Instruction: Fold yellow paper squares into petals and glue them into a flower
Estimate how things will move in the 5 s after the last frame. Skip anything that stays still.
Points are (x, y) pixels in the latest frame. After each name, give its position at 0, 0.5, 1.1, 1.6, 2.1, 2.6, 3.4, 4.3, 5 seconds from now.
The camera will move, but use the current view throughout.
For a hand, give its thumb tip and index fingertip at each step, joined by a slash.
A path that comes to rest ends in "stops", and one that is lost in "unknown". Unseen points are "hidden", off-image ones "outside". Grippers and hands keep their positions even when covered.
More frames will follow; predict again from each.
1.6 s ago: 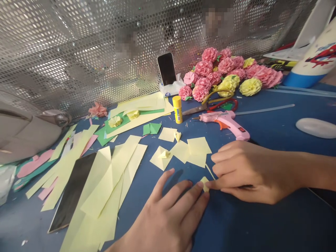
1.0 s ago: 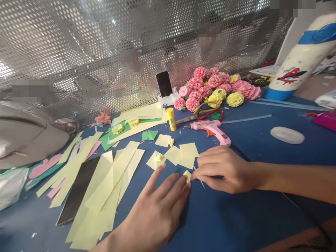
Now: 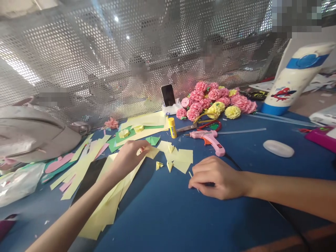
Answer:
yellow paper square: (151, 152) (183, 189) (182, 190) (184, 190) (183, 190) (183, 190) (181, 192) (182, 190) (188, 194)
left hand: (152, 151)/(151, 148) (175, 185)/(182, 180) (173, 182)/(178, 188) (173, 197)/(180, 196) (171, 202)/(181, 198) (171, 203)/(181, 199) (171, 204)/(178, 199) (180, 188)/(176, 190) (178, 190)/(187, 194)
right hand: (195, 184)/(193, 191) (188, 181)/(194, 185) (189, 183)/(186, 185) (191, 189)/(188, 191) (192, 190)/(190, 194) (192, 192)/(189, 194) (187, 205)/(181, 190) (186, 185)/(193, 191) (191, 183)/(188, 187)

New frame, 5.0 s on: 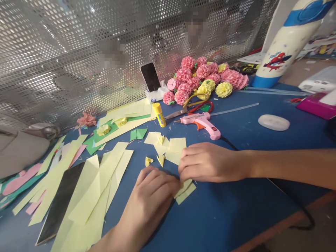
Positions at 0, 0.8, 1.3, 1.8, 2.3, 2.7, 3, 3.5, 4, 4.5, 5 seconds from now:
yellow paper square: (185, 191) (185, 190) (185, 190) (182, 190) (182, 191) (186, 197) (182, 193) (179, 188) (178, 186) (180, 191) (179, 192)
left hand: (174, 188)/(184, 190) (170, 204)/(184, 199) (171, 206)/(183, 198) (166, 206)/(177, 200) (165, 187)/(171, 196) (171, 211)/(178, 213) (165, 194)/(174, 198) (170, 188)/(168, 178) (165, 184)/(168, 182) (166, 191)/(178, 193) (169, 195)/(180, 195)
right hand: (188, 177)/(184, 181) (192, 185)/(191, 185) (190, 184)/(188, 184) (196, 184)/(195, 183) (186, 177)/(182, 183) (186, 176)/(181, 176) (184, 187)/(174, 180) (184, 181)/(168, 169) (182, 180)/(177, 175) (190, 185)/(183, 189) (191, 188)/(183, 191)

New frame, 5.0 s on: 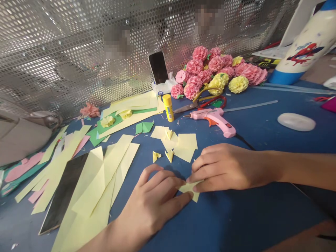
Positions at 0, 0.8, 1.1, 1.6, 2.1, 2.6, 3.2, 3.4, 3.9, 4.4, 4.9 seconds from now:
yellow paper square: (192, 190) (191, 191) (192, 191) (193, 191) (193, 189) (195, 188) (190, 181) (190, 174) (191, 176) (189, 175) (189, 173)
left hand: (181, 193)/(193, 194) (180, 194)/(194, 193) (179, 193)/(194, 194) (180, 196)/(191, 189) (164, 189)/(182, 190) (172, 188)/(188, 184) (169, 194)/(191, 187) (172, 195)/(190, 187) (176, 197)/(191, 186) (175, 193)/(189, 184) (162, 188)/(187, 179)
right hand: (205, 187)/(196, 190) (205, 190)/(194, 185) (206, 189)/(194, 184) (203, 186)/(201, 187) (213, 180)/(225, 185) (207, 182)/(219, 181) (196, 177)/(203, 180) (200, 173)/(212, 178) (196, 179)/(191, 170) (196, 182)/(196, 176) (196, 169)/(190, 165)

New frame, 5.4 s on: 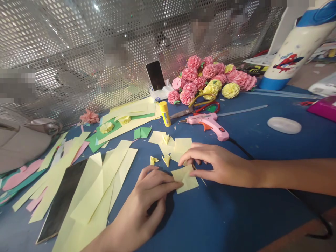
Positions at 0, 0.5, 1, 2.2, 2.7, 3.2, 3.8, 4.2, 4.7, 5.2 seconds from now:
yellow paper square: (185, 178) (186, 181) (187, 185) (188, 187) (189, 187) (189, 187) (188, 180) (187, 174) (186, 177) (184, 191)
left hand: (162, 190)/(188, 189) (162, 193)/(186, 191) (161, 199)/(183, 192) (168, 204)/(184, 193) (166, 206)/(183, 193) (168, 202)/(183, 190) (169, 202)/(190, 187) (167, 200)/(188, 184) (168, 200)/(185, 184) (164, 197)/(182, 195)
right hand: (190, 174)/(183, 167) (190, 174)/(192, 177) (191, 178)/(190, 181) (200, 190)/(193, 187) (199, 187)/(205, 188) (197, 201)/(198, 180) (193, 173)/(201, 177) (194, 166)/(201, 170) (192, 195)/(202, 185) (192, 186)/(199, 187)

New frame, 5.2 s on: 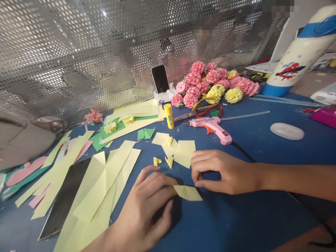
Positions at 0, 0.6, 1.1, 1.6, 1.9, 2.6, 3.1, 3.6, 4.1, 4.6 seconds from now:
yellow paper square: (188, 193) (186, 186) (180, 189) (179, 195) (181, 194) stops
left hand: (168, 198)/(186, 196) (175, 190)/(177, 195) (174, 189)/(177, 189) (173, 198)/(179, 206) (172, 203)/(182, 206) (175, 207)/(182, 206) (176, 204)/(180, 206) (178, 208)/(181, 208) (177, 226)/(184, 216) (178, 222)/(187, 206)
right hand: (196, 188)/(202, 189) (191, 199)/(199, 194) (187, 189)/(187, 191) (181, 191)/(179, 196) (185, 188)/(187, 194) (184, 187)/(186, 194) (191, 183)/(186, 196) (186, 190)/(186, 192) (186, 200)/(194, 188) (184, 197)/(191, 186)

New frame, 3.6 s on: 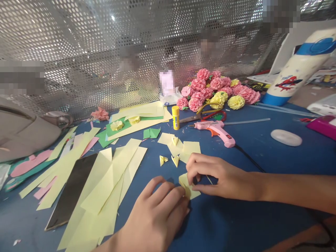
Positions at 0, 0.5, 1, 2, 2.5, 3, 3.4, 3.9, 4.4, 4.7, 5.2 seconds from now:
yellow paper square: (189, 186) (189, 190) (189, 187) (188, 187) (185, 191) (186, 194) (187, 193) (188, 193) (190, 192) (190, 192) (188, 195)
left hand: (186, 202)/(189, 203) (187, 217)/(191, 210) (188, 213)/(195, 201) (192, 208)/(189, 202) (188, 204)/(184, 201) (188, 204)/(186, 199) (187, 203)/(185, 200) (188, 205)/(186, 194) (191, 209)/(193, 196) (191, 208)/(193, 197) (196, 221)/(186, 208)
right hand: (193, 186)/(194, 188) (193, 196)/(201, 185) (191, 193)/(198, 183) (190, 184)/(192, 182) (189, 196)/(193, 190) (190, 194)/(191, 190) (190, 190)/(191, 189) (191, 191)/(192, 188) (193, 188)/(194, 187) (194, 188)/(193, 188) (194, 190)/(188, 189)

